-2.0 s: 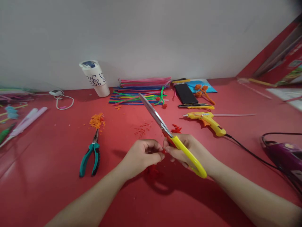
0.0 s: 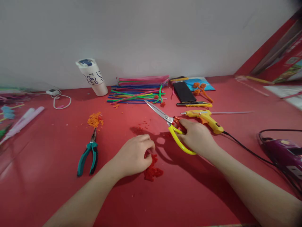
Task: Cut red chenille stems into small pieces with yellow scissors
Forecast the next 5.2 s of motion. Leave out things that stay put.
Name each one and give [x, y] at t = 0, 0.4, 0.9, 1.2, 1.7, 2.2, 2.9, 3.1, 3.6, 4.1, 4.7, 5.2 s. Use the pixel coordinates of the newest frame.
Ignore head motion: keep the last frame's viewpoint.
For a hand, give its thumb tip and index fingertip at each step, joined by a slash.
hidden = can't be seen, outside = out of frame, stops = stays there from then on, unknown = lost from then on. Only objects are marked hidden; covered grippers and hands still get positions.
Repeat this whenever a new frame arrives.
yellow-handled scissors: [170, 121] [169, 123] [164, 132] [168, 127] [165, 132] [161, 136] [160, 138] [160, 138] [160, 138] [172, 125] [168, 131] [161, 137]
small red chenille piece: hidden [152, 154] [160, 145] [163, 145] [159, 144] [136, 123] [133, 121] [133, 121] [131, 121] [156, 137] [157, 139] [132, 120]
left hand: [148, 154]/[154, 156] [150, 155]/[153, 158] [163, 152]/[159, 141] [161, 150]/[160, 148] [161, 148]/[159, 149] [137, 126]/[137, 125] [135, 124]/[136, 124] [135, 125]/[135, 124] [133, 124]/[134, 122] [156, 140]/[157, 142] [158, 142]/[156, 143] [135, 124]/[136, 124]
right hand: [176, 131]/[179, 129] [174, 133]/[178, 131] [162, 149]/[165, 149] [167, 145]/[169, 145] [162, 144]/[168, 146] [162, 147]/[170, 145] [162, 148]/[169, 146] [162, 148]/[170, 146] [161, 148]/[172, 148] [162, 138]/[161, 138] [160, 144]/[168, 146] [162, 147]/[169, 144]

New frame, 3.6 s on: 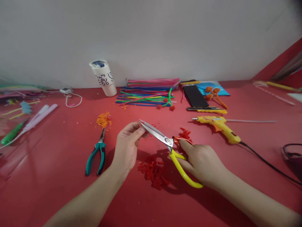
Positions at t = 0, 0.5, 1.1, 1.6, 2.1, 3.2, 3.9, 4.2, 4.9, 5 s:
yellow-handled scissors: [170, 143] [186, 132] [181, 138] [171, 142] [171, 143] [171, 143] [179, 137] [185, 133] [173, 140] [171, 140]
small red chenille piece: [143, 125] [169, 144] [168, 145] [144, 124] [143, 124] [142, 123] [156, 132] [173, 152] [151, 128] [147, 126]
left hand: [145, 128]/[145, 126] [168, 146]/[169, 149] [170, 149]/[168, 149] [146, 128]/[147, 128] [146, 127]/[147, 128] [145, 127]/[146, 128] [157, 135]/[158, 136] [173, 155]/[175, 157] [153, 132]/[152, 133] [148, 129]/[148, 130]
right hand: [172, 155]/[183, 155] [175, 145]/[173, 144] [172, 151]/[180, 153] [172, 154]/[180, 150] [173, 153]/[180, 149] [173, 153]/[181, 152] [174, 147]/[179, 151] [175, 148]/[173, 148] [173, 157]/[182, 153] [173, 156]/[180, 151]

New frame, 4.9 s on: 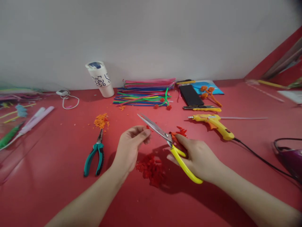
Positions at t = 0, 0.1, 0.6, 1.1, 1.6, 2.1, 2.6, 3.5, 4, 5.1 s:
yellow-handled scissors: [169, 139] [168, 139] [167, 141] [167, 140] [167, 141] [167, 141] [176, 134] [176, 137] [181, 130] [170, 138]
small red chenille piece: [148, 127] [144, 125] [140, 123] [140, 123] [139, 123] [139, 122] [159, 137] [165, 149] [164, 144] [148, 128]
left hand: [149, 131]/[148, 132] [145, 128]/[145, 129] [142, 127]/[143, 128] [142, 126]/[143, 127] [141, 127]/[142, 128] [141, 126]/[142, 126] [159, 139]/[160, 141] [164, 152]/[168, 156] [167, 149]/[165, 151] [149, 132]/[147, 132]
right hand: [170, 154]/[179, 150] [170, 154]/[177, 149] [169, 152]/[177, 149] [171, 150]/[176, 148] [171, 150]/[177, 149] [170, 150]/[178, 151] [169, 145]/[173, 149] [168, 151]/[170, 151] [170, 144]/[176, 147] [172, 147]/[178, 148]

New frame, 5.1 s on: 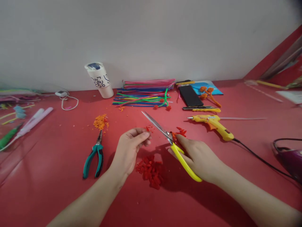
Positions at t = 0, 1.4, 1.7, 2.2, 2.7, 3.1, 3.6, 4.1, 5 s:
yellow-handled scissors: [170, 139] [162, 143] [162, 143] [171, 135] [175, 131] [179, 129] [179, 131] [194, 113] [178, 128]
small red chenille piece: [148, 129] [136, 127] [136, 126] [142, 127] [166, 150] [168, 150] [169, 150] hidden hidden
left hand: [149, 134]/[147, 134] [138, 129]/[139, 130] [138, 129]/[138, 131] [143, 130]/[143, 131] [167, 154]/[167, 156] [166, 148]/[170, 154] [170, 153]/[168, 156] [156, 139]/[156, 147] [159, 155]/[161, 156]
right hand: [172, 148]/[178, 150] [164, 153]/[173, 151] [165, 153]/[173, 151] [166, 144]/[174, 153] [167, 146]/[168, 147] [171, 147]/[172, 147] [170, 147]/[172, 149] [186, 130]/[190, 135] [175, 141]/[180, 142]

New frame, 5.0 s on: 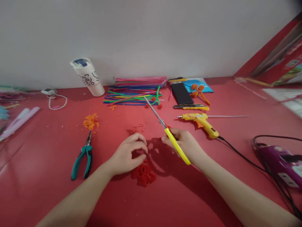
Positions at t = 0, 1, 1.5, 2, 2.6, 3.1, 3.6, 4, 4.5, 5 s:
yellow-handled scissors: [165, 127] [159, 115] [165, 115] [155, 128] [148, 137] [153, 135] [150, 137] [155, 131] [154, 132] [152, 129]
small red chenille piece: hidden hidden hidden [140, 157] [145, 152] [148, 145] [148, 147] [149, 141] [147, 138] [131, 118]
left hand: [146, 155]/[148, 155] [141, 153]/[143, 152] [142, 160]/[143, 164] [141, 158]/[148, 159] [144, 150]/[146, 151] [141, 153]/[144, 152] [146, 150]/[148, 149] [149, 143]/[148, 143] [147, 140]/[145, 139] [134, 121]/[131, 121]
right hand: [162, 140]/[167, 141] [153, 128]/[158, 129] [159, 127]/[163, 128] [152, 140]/[157, 141] [146, 151]/[150, 152] [150, 150]/[156, 150] [149, 150]/[155, 151] [152, 144]/[155, 144] [150, 143]/[156, 145] [152, 140]/[162, 137]

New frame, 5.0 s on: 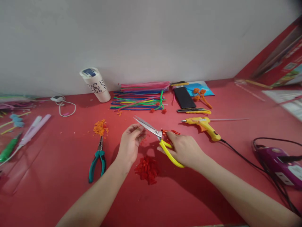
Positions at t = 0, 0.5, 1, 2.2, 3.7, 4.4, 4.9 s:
yellow-handled scissors: [159, 135] [164, 143] [163, 144] [162, 144] [167, 143] [163, 143] [163, 144]
small red chenille piece: [141, 127] [141, 131] [139, 130] [137, 130] [159, 147] [138, 131] [138, 130]
left hand: [144, 129]/[141, 129] [142, 133]/[141, 133] [140, 132]/[141, 132] [139, 132]/[140, 132] [158, 148]/[161, 148] [141, 133]/[140, 135] [140, 132]/[141, 134]
right hand: [160, 146]/[169, 142] [166, 151]/[172, 145] [165, 152]/[171, 148] [165, 151]/[173, 149] [164, 151]/[173, 153] [165, 151]/[171, 149] [165, 151]/[171, 149]

